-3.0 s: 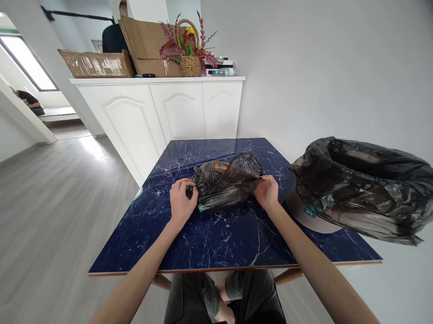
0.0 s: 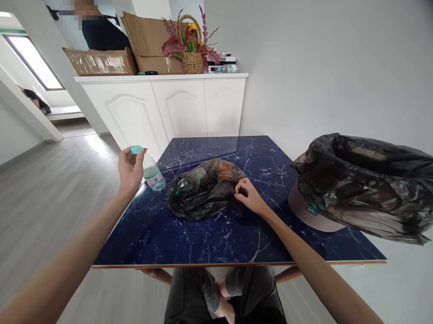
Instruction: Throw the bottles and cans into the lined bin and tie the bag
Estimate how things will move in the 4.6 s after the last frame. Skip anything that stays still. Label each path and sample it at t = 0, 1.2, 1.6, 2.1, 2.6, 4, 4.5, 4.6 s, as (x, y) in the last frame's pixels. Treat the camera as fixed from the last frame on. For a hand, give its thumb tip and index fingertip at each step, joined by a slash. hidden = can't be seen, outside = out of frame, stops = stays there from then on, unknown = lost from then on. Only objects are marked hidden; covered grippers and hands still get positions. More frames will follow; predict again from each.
clear bottle with teal cap: (186, 184) (186, 184) (187, 184) (153, 189) (131, 185) (135, 183) stops
left hand: (144, 150)/(137, 149) (178, 196)/(172, 192) (182, 189)/(175, 189) (126, 161)/(117, 170) (123, 163)/(107, 172) (190, 197)/(198, 193) (211, 175)/(212, 162) (215, 174)/(211, 164)
right hand: (236, 194)/(238, 195) (234, 188)/(233, 192) (234, 187)/(234, 191) (236, 186)/(235, 189) (236, 187)/(235, 190) (241, 187)/(243, 190) (244, 181)/(246, 187) (243, 181)/(246, 187)

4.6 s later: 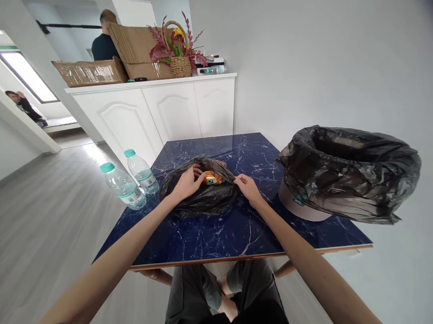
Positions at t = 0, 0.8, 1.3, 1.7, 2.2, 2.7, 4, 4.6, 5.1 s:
black plastic bag: (202, 190) (203, 196) (201, 196) (203, 196) (203, 196) (205, 195) (216, 188) (220, 188) (219, 189)
orange soda can: (212, 177) (211, 183) (127, 213) (113, 216) (119, 211) stops
orange soda can: hidden hidden (210, 169) (210, 169) (210, 169) (210, 169) (216, 164) (164, 181) (157, 191)
left hand: (205, 174)/(202, 165) (209, 191)/(204, 172) (124, 209)/(104, 190) (118, 210)/(92, 197) (127, 204)/(101, 194) (177, 220)/(184, 209) (216, 178)/(214, 164) (164, 185)/(166, 174) (157, 186)/(164, 187)
right hand: (234, 180)/(237, 185) (239, 177)/(241, 182) (238, 177)/(241, 181) (239, 178)/(242, 181) (238, 178)/(242, 182) (237, 177)/(241, 181) (254, 168)/(254, 173) (256, 173)/(255, 176) (253, 174)/(253, 176)

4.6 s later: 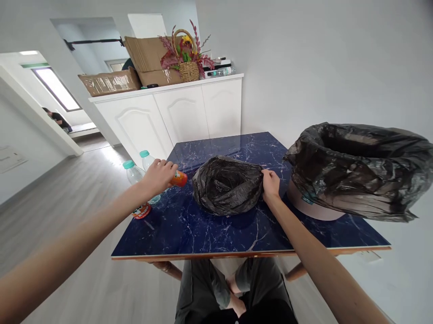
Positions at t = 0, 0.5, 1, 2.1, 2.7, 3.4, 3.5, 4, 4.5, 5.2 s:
black plastic bag: (227, 185) (227, 187) (227, 188) (238, 246) (256, 263) (237, 238) (232, 236) (213, 235) (213, 228) (221, 218)
orange soda can: (175, 178) (169, 188) (164, 186) stops
left hand: (175, 182)/(177, 172) (169, 184)/(175, 185) (205, 183)/(193, 171) (165, 269)/(177, 267) (264, 237)/(251, 206) (204, 178)/(209, 182) (195, 180)/(198, 183) (183, 191)/(184, 189) (180, 195)/(178, 182) (200, 209)/(203, 192)
right hand: (263, 171)/(263, 174) (260, 172)/(260, 174) (253, 173)/(256, 176) (292, 233)/(296, 228) (293, 231)/(302, 225) (311, 215)/(308, 207) (308, 216)/(311, 205) (233, 228)/(225, 215) (227, 224)/(234, 203) (197, 283)/(193, 230)

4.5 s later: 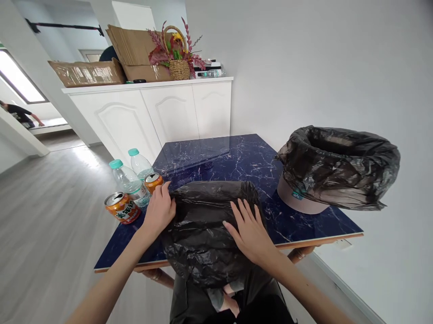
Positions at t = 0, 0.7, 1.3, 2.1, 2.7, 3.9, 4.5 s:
black plastic bag: (210, 229) (216, 219) (214, 215) (230, 203) (221, 206) (231, 217) (228, 216)
left hand: (173, 196)/(172, 183) (194, 210)/(196, 193) (178, 215)/(194, 211) (187, 209)/(183, 196) (183, 212)/(181, 204) (200, 233)/(187, 198) (234, 227)/(238, 202)
right hand: (224, 224)/(230, 203) (198, 288)/(191, 232) (251, 238)/(233, 234) (202, 215)/(203, 198) (238, 202)/(238, 189) (195, 227)/(195, 199) (236, 198)/(247, 176)

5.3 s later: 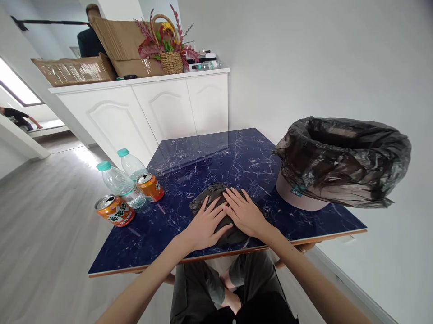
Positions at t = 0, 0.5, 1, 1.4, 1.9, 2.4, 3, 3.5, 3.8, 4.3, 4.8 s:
black plastic bag: (225, 214) (222, 215) (227, 215) (224, 229) (222, 219) (222, 219) (226, 221) (227, 198) (239, 173) (257, 163) (259, 162)
left hand: (230, 228)/(234, 209) (204, 231)/(212, 209) (204, 243)/(211, 217) (201, 221)/(200, 231) (220, 218)/(228, 201) (213, 219)/(218, 200) (199, 213)/(198, 199) (196, 212)/(194, 198) (195, 211)/(192, 198) (197, 212)/(195, 202) (197, 212)/(195, 204)
right hand: (224, 209)/(221, 194) (221, 213)/(220, 197) (238, 244)/(218, 231) (247, 223)/(245, 234) (229, 222)/(221, 200) (229, 228)/(226, 207) (217, 257)/(216, 236) (222, 220)/(226, 206) (238, 184)/(239, 178) (253, 173)/(260, 169) (238, 173)/(246, 167)

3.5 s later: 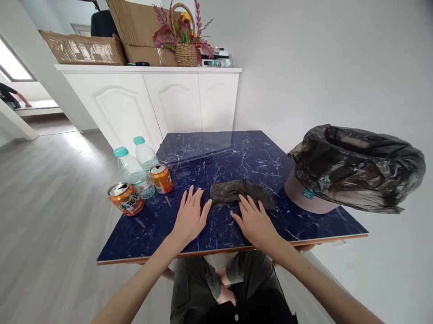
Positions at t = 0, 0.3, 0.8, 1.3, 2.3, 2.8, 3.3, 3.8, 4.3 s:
black plastic bag: (241, 193) (251, 171) (267, 163) (270, 162) stops
left hand: (210, 204)/(206, 191) (208, 203)/(204, 191) (210, 205)/(206, 195) (210, 205)/(206, 197) (211, 191)/(211, 182) stops
right hand: (233, 215)/(235, 202) (248, 181)/(248, 176) (261, 173)/(267, 169) (247, 171)/(254, 166) (241, 195)/(244, 183) (244, 194)/(244, 184) (244, 194)/(243, 184) (245, 194)/(244, 184) (248, 195)/(245, 181)

